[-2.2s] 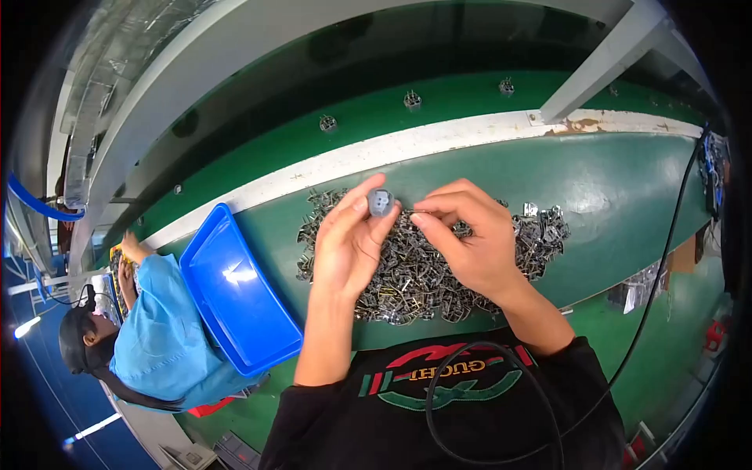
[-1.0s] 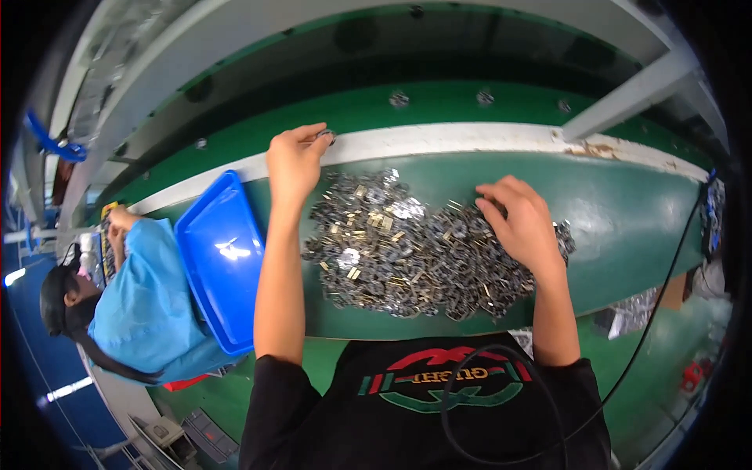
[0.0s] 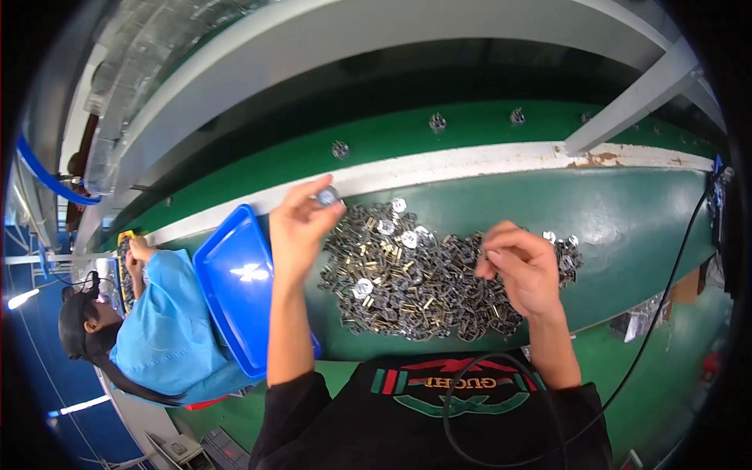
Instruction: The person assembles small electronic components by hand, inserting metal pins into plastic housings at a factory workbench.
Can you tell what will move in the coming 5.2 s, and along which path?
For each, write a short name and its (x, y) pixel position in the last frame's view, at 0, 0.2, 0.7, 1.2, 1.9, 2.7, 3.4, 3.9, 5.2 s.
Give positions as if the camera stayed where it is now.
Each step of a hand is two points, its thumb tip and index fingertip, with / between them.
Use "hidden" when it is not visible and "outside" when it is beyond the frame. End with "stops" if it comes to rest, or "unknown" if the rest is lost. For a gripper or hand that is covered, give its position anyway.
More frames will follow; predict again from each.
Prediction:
grey plastic housing: (327, 196) (401, 249) (446, 289) (416, 252) (437, 140) stops
metal pin insert: (485, 255) (455, 264) (449, 288) (415, 250) (437, 136) stops
grey plastic housing: hidden hidden hidden hidden hidden hidden (344, 332) (416, 318) (355, 151)
metal pin insert: hidden hidden hidden hidden hidden hidden (430, 292) (437, 303) (356, 148)
left hand: (340, 209)/(330, 181) (410, 258)/(399, 223) (448, 294)/(447, 255) (406, 257)/(408, 235) (223, 118)/(216, 108) (276, 125)/(270, 112) (393, 292)/(384, 248) (398, 286)/(408, 255) (334, 146)/(328, 139)
right hand: (490, 254)/(487, 239) (451, 269)/(448, 252) (450, 281)/(445, 271) (479, 260)/(461, 243) (536, 231)/(524, 223) (553, 233)/(546, 223) (463, 259)/(463, 245) (449, 275)/(453, 266) (549, 246)/(543, 236)

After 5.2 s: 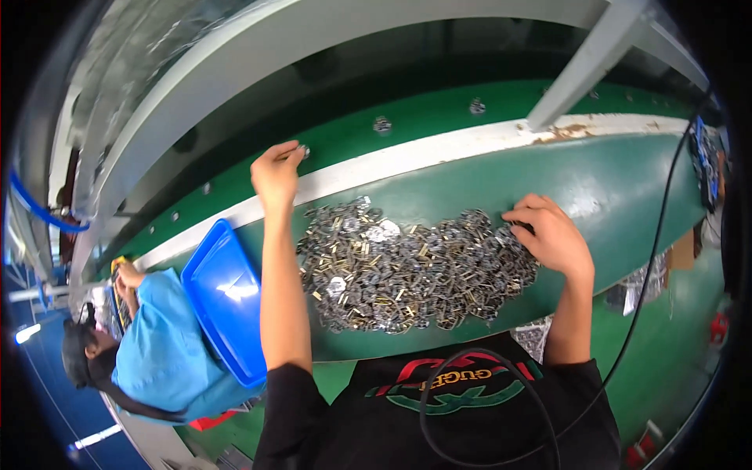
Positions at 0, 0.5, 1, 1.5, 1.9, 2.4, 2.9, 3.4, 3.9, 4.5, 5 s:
grey plastic housing: (302, 152) (265, 176) stops
metal pin insert: (303, 149) (264, 172) stops
grey plastic housing: hidden hidden hidden (316, 247) (291, 262) (318, 250) (355, 249) (346, 221) (273, 160) (300, 143) (300, 143)
metal pin insert: hidden (539, 231) (536, 202) (414, 284) (376, 252) (341, 240) (351, 245) (347, 218) (273, 157) (300, 140) (300, 140)
left hand: (301, 152)/(295, 146) (222, 169)/(213, 164) (273, 167)/(270, 156) (359, 236)/(352, 202) (325, 252)/(329, 215) (348, 260)/(342, 221) (387, 265)/(361, 232) (358, 230)/(350, 209) (290, 148)/(283, 144) (216, 117)/(207, 103) (244, 114)/(235, 100)
right hand: (521, 225)/(514, 216) (527, 239)/(528, 232) (542, 200)/(547, 197) (426, 291)/(423, 262) (398, 252)/(399, 239) (376, 238)/(376, 223) (381, 236)/(382, 229) (420, 233)/(407, 212) (501, 213)/(502, 205) (524, 222)/(519, 213) (512, 215)/(510, 207)

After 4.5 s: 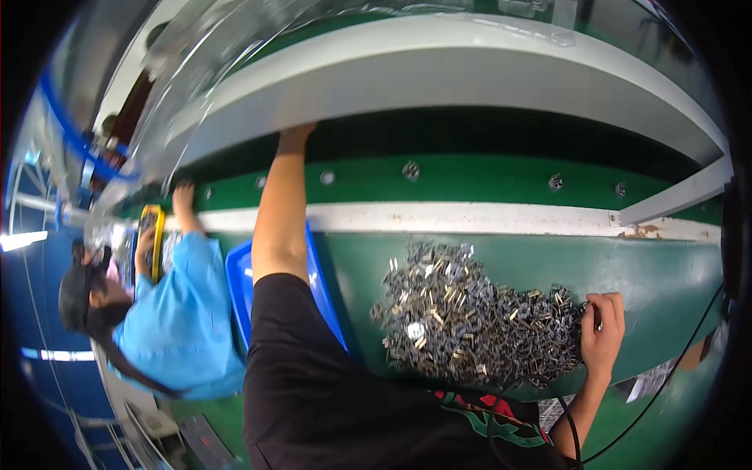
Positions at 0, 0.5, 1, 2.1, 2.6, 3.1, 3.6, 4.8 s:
grey plastic housing: hidden hidden (408, 351) (514, 309) (450, 305) (487, 328) (489, 317) (595, 212)
metal pin insert: hidden hidden hidden (532, 349) (517, 373) (535, 378) (546, 342) (595, 209)
left hand: (304, 106)/(298, 88) (340, 113)/(334, 96) (411, 320)/(416, 306) (504, 323)/(510, 293) (425, 311)/(450, 270) (475, 346)/(483, 303) (475, 330)/(477, 287) (450, 171)/(452, 150)
right hand: (591, 309)/(590, 300) (587, 302)/(589, 295) (530, 318)/(530, 312) (538, 307)/(546, 303) (504, 329)/(515, 320) (509, 328)/(521, 326) (504, 311)/(512, 307) (604, 336)/(610, 328)

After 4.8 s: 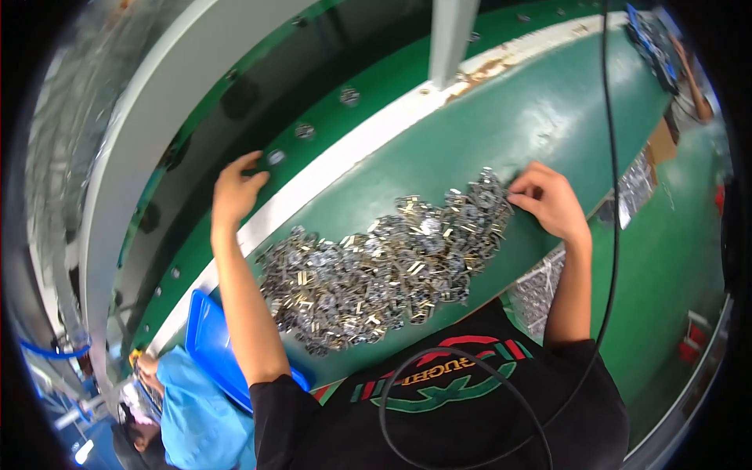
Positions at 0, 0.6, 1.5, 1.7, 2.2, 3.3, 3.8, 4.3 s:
grey plastic housing: (276, 156) (294, 160) (405, 264) (386, 272) (237, 190) (362, 77) stops
metal pin insert: hidden (505, 184) (405, 261) (362, 242) (237, 187) (361, 75) stops
grey plastic housing: (202, 234) (202, 234) (202, 234) (202, 234) (202, 234) (367, 213) (366, 232) (312, 266)
metal pin insert: hidden hidden hidden hidden hidden (438, 209) (378, 242) hidden
left hand: (261, 172)/(255, 153) (297, 173)/(288, 154) (384, 300)/(359, 264) (372, 302)/(357, 269) (226, 198)/(222, 190) (365, 235)/(354, 203) (354, 266)/(331, 231) (308, 289)/(285, 269)
right hand: (516, 202)/(517, 190) (506, 189)/(512, 181) (370, 288)/(355, 282) (369, 286)/(350, 280) (488, 200)/(483, 187) (449, 223)/(434, 187) (406, 231)/(380, 229) (430, 179)/(418, 173)

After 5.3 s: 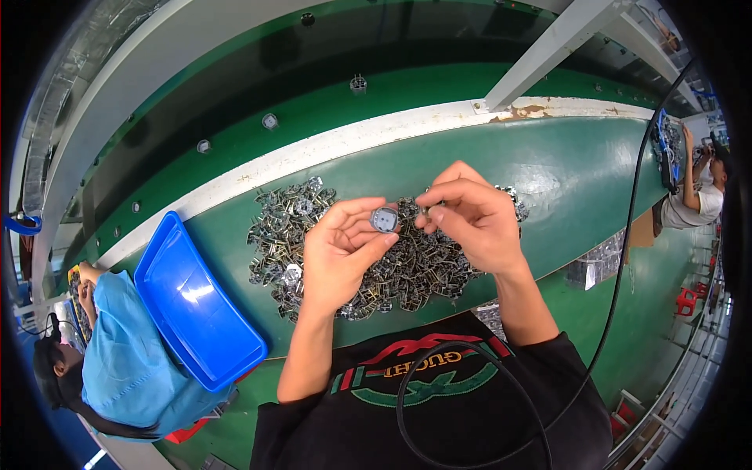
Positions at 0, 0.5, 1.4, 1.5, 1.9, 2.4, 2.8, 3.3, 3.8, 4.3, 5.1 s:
grey plastic housing: (384, 219) (388, 223) (391, 232) (385, 227) (307, 106) (342, 93) (399, 77) stops
metal pin insert: (423, 211) (413, 215) (394, 227) (391, 224) (309, 104) (343, 90) (400, 73) stops
grey plastic housing: (270, 121) (270, 121) (270, 121) (270, 121) (270, 121) (371, 89) (465, 123) (454, 200) (442, 213) (302, 121) (368, 95)
metal pin insert: hidden hidden hidden hidden hidden (525, 194) (515, 188) (458, 197) (438, 212) (303, 119) (369, 92)
grey plastic housing: (203, 147) (203, 147) (203, 147) (203, 147) (203, 147) (203, 147) (203, 147) (203, 147) (203, 147) (203, 147) (401, 93)
metal pin insert: hidden hidden hidden hidden hidden (475, 161) (475, 161) (475, 161) (475, 161) (475, 161) (476, 190)
left hand: (392, 237)/(379, 197) (396, 243)/(385, 201) (394, 248)/(382, 205) (381, 240)/(374, 207) (302, 106)/(295, 101) (345, 99)/(350, 83) (408, 155)/(403, 120) (433, 231)/(426, 186) (434, 232)/(423, 183) (303, 124)/(299, 116) (390, 120)/(380, 99)
right hand: (430, 213)/(422, 203) (420, 221)/(420, 207) (401, 225)/(400, 213) (399, 230)/(394, 216) (478, 192)/(485, 189) (505, 203)/(511, 200) (485, 197)/(491, 178) (439, 212)/(441, 201) (427, 211)/(426, 199) (489, 157)/(495, 160) (465, 200)/(471, 184)

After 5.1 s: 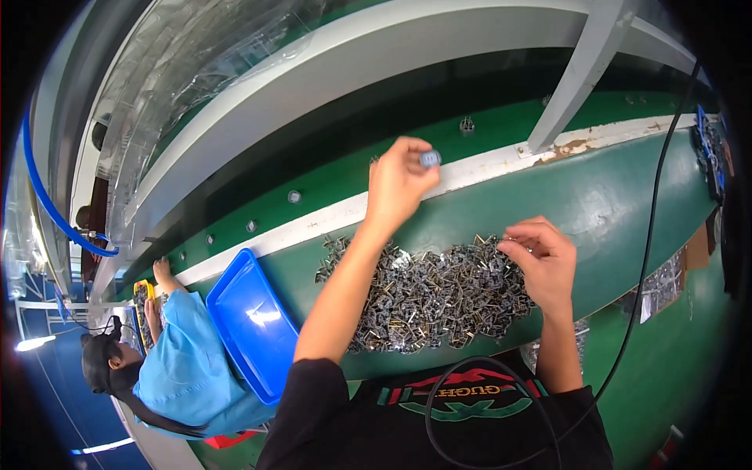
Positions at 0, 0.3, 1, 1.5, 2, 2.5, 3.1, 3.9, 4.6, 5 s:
grey plastic housing: (400, 163) (436, 153) stops
metal pin insert: (407, 155) (437, 144) stops
grey plastic housing: (430, 159) (450, 253) (422, 232) (387, 164) stops
metal pin insert: (505, 239) (457, 252) (418, 229) (387, 160) stops
grey plastic housing: (294, 196) (294, 196) (294, 196) (325, 191) (354, 186) (422, 272) (426, 273) (372, 171) stops
metal pin insert: hidden hidden hidden (543, 228) (489, 225) (426, 267) (429, 269) (372, 169) stops
grey plastic housing: (251, 226) (251, 226) (251, 226) (251, 226) (251, 226) (251, 226) (251, 226) (311, 231) (398, 240) (421, 267)
metal pin insert: hidden hidden hidden hidden hidden hidden hidden hidden (426, 241) (428, 262)
left hand: (435, 171)/(425, 151) (448, 271)/(444, 233) (408, 228)/(408, 213) (352, 158)/(340, 146) (362, 197)/(351, 176) (441, 277)/(427, 250) (437, 285)/(435, 247) (354, 163)/(344, 153) (404, 253)/(407, 214) (428, 278)/(427, 219)
right hand: (502, 246)/(506, 230) (466, 252)/(468, 243) (509, 234)/(502, 218) (542, 235)/(547, 231) (501, 230)/(495, 217) (444, 262)/(445, 250) (446, 268)/(441, 258) (540, 232)/(530, 220) (439, 247)/(434, 237) (438, 261)/(435, 255)

